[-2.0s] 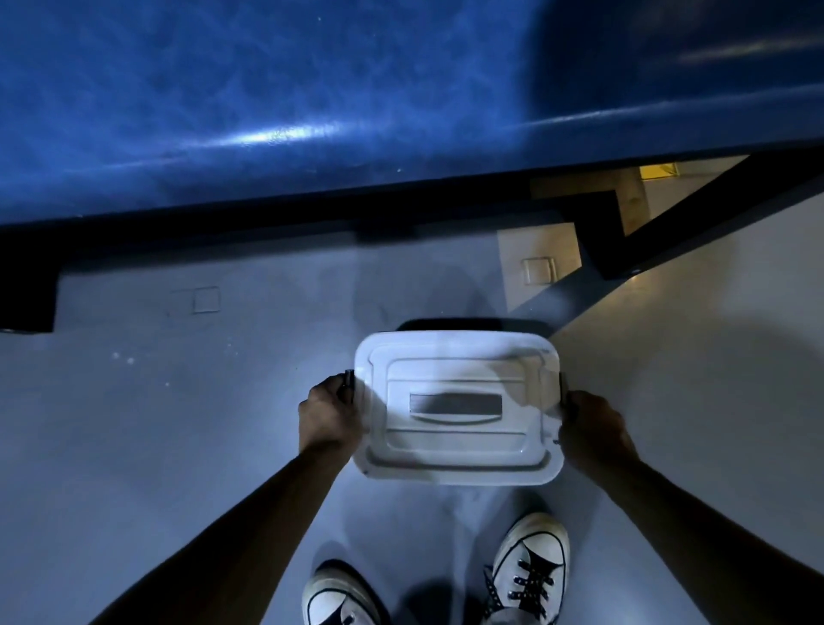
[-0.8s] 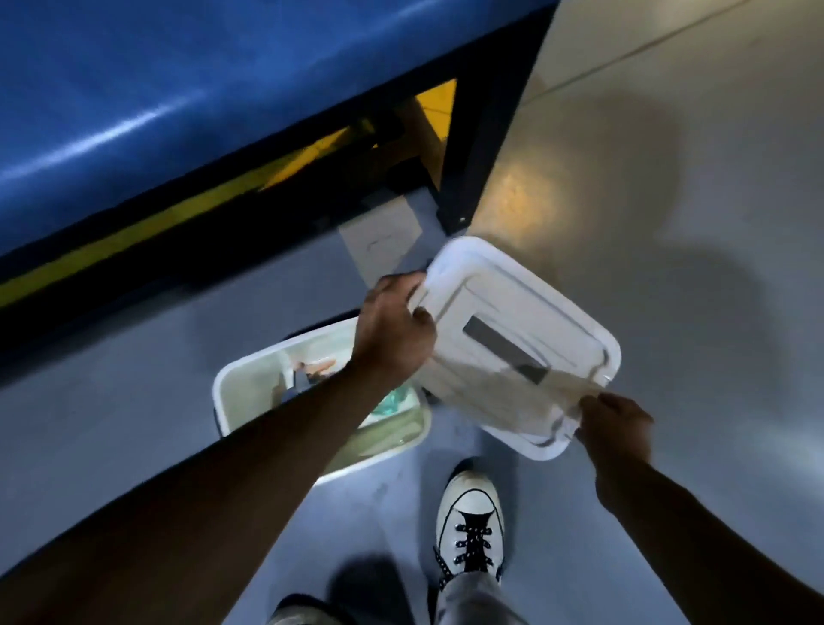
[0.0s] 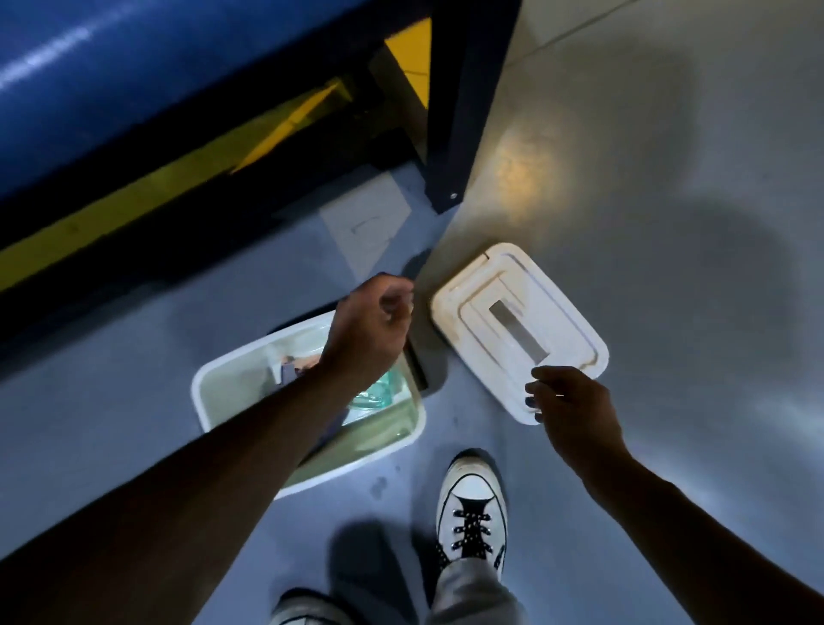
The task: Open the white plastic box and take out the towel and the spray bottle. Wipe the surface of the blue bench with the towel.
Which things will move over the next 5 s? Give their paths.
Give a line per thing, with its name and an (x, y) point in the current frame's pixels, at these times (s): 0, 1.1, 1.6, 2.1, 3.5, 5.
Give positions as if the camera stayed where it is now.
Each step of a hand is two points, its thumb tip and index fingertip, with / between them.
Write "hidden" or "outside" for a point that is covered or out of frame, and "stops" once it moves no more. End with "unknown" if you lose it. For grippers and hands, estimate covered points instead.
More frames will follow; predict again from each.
white plastic box lid: (519, 332) (519, 332) (519, 332) (519, 332) (521, 335) (304, 396)
blue-purple towel: (330, 428) (317, 418) (268, 437) (360, 514) (366, 500) (366, 500)
green spray bottle: (358, 387) (319, 391) (367, 396) (454, 464) stops
left hand: (406, 301)/(411, 289) (300, 409)/(286, 382) (247, 459)/(254, 427) (352, 535)/(341, 502) (471, 307)/(449, 280) (220, 441)/(203, 447)
right hand: (537, 391)/(529, 375) (337, 429)/(330, 364) (343, 447)/(365, 377) (437, 498)/(454, 444) (565, 386)/(569, 385) (400, 370)/(402, 353)

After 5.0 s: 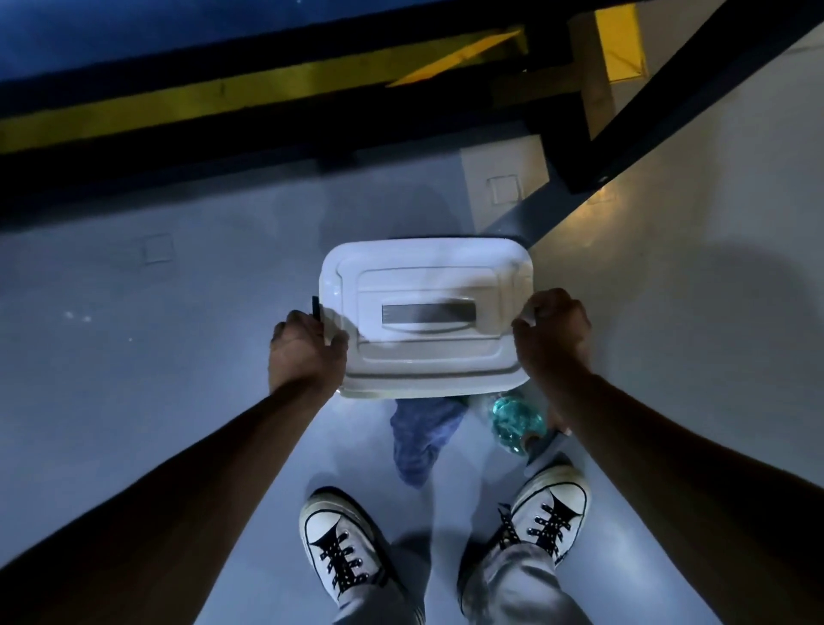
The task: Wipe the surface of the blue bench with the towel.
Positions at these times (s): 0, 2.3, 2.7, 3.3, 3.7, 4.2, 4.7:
blue-purple towel: (424, 436) hidden outside outside outside outside outside

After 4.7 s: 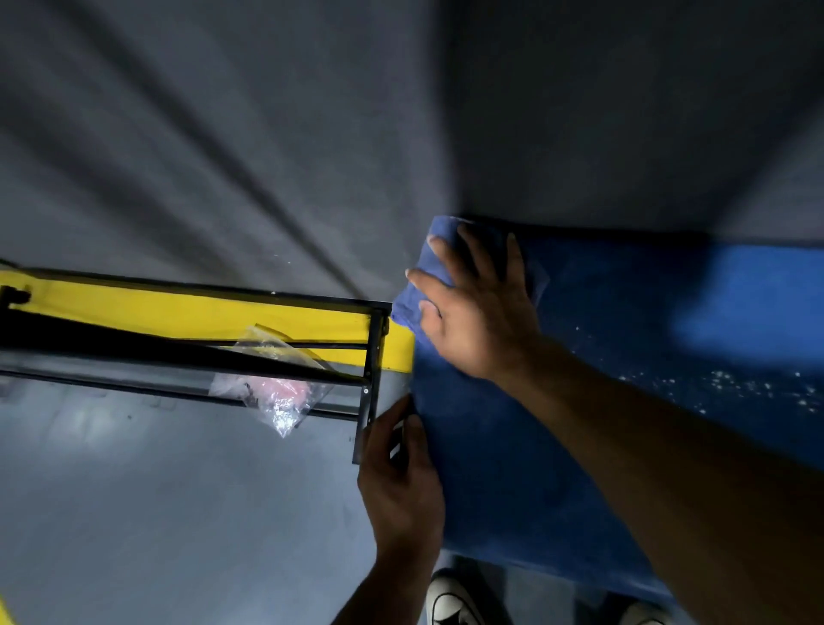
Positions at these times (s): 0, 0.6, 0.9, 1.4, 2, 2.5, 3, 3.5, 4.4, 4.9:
blue-purple towel: (463, 281) (518, 380) (593, 510) (534, 316) (533, 356) (489, 339) (549, 285) (707, 497) (765, 448) (783, 474)
left hand: (408, 419)/(414, 398) (407, 422)/(412, 398) (414, 418)/(413, 391) (442, 398)/(432, 363) (441, 404)/(433, 366) (431, 392)/(429, 362) (441, 394)/(425, 363) (448, 398)/(427, 363) (487, 413)/(456, 370) (601, 428)/(592, 368)
right hand: (431, 307)/(422, 277) (487, 421)/(482, 368) (533, 551)/(535, 469) (476, 336)/(489, 289) (501, 397)/(485, 352) (463, 372)/(445, 328) (520, 316)/(514, 277) (660, 528)/(655, 447) (733, 501)/(707, 421) (752, 533)/(711, 440)

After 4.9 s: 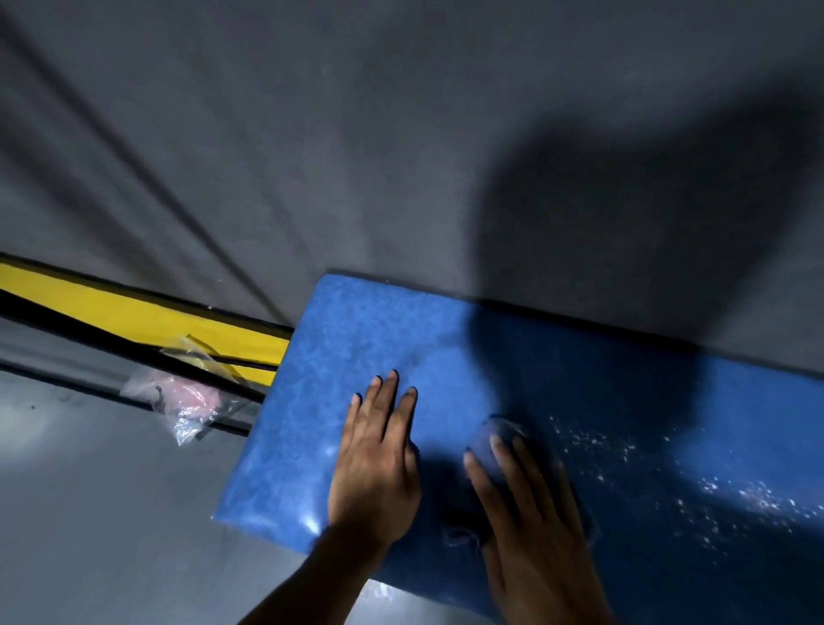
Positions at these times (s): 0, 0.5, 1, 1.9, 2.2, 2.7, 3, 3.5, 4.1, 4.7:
blue-purple towel: (518, 490) (428, 319) (562, 482) (547, 352) (599, 420) (680, 607) (659, 509) (661, 401) outside (703, 437)
left hand: (399, 440)/(407, 393) (399, 442)/(401, 389) (399, 439)/(401, 392) (400, 439)/(401, 391) (407, 448)/(402, 396) (558, 511)/(560, 454) (557, 506)/(558, 451) (555, 508)/(554, 448) (563, 511)/(555, 454) (631, 521)/(623, 465)
right hand: (487, 536)/(476, 458) (422, 345)/(405, 304) (532, 518)/(543, 450) (508, 371)/(504, 327) (567, 451)/(565, 396) outside/(632, 560) (613, 545)/(613, 468) (633, 436)/(625, 378) outside/(698, 617) (689, 467)/(635, 410)

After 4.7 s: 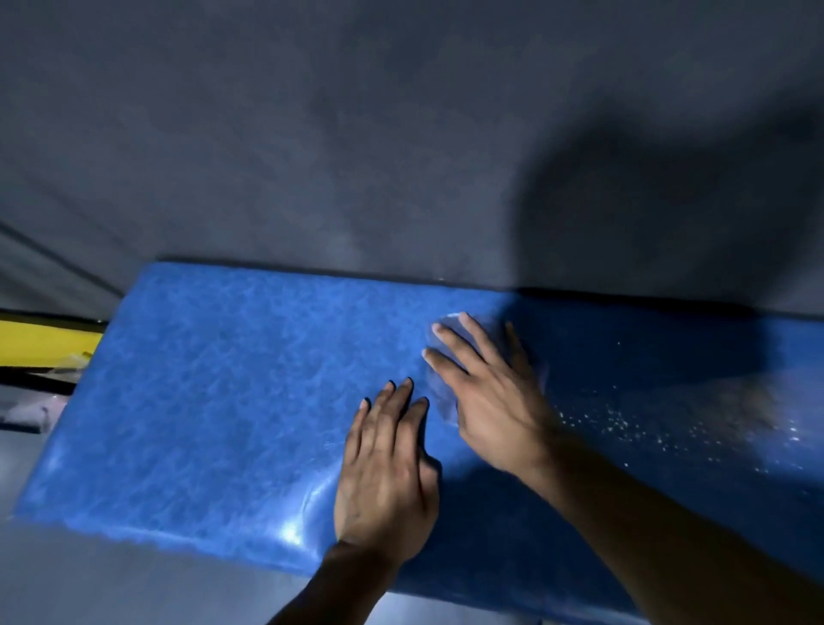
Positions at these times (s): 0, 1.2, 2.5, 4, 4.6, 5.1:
blue-purple towel: (482, 367) (493, 408) (652, 584) (747, 564) (678, 428) (722, 367)
left hand: (415, 456)/(417, 406) (416, 455)/(411, 408) (416, 454)/(412, 414) (501, 473)/(494, 428) (597, 489)/(590, 439) (600, 499)/(588, 443)
right hand: (461, 396)/(431, 353) (472, 423)/(471, 386) (605, 591)/(586, 520) (698, 594)/(664, 517) (716, 482)/(641, 475) (725, 411)/(665, 367)

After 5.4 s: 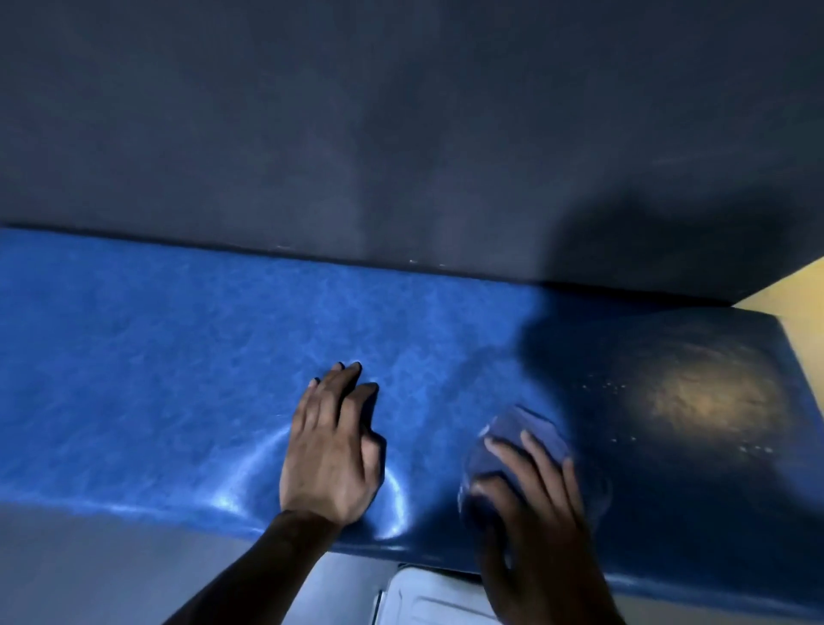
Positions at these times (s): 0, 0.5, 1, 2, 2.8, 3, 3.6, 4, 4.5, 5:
blue-purple towel: (530, 477) (512, 430) (563, 334) (528, 360) (714, 547) (705, 527) (691, 345) (819, 537) (770, 465) (745, 333)
left hand: (363, 433)/(367, 389) (428, 441)/(430, 393) (466, 441)/(459, 389) (469, 448)/(453, 391) (494, 457)/(467, 396) (533, 460)/(495, 399) (529, 457)/(497, 395) (555, 463)/(520, 408) (614, 464)/(579, 405) (611, 462)/(580, 404)
right hand: (486, 525)/(471, 500) (534, 475)/(477, 446) (546, 365)/(528, 319) (510, 403)/(467, 350) (699, 583)/(664, 535) (685, 575)/(651, 502) (672, 377)/(652, 326) (803, 569)/(761, 503) (758, 503)/(698, 440) (720, 358)/(713, 313)

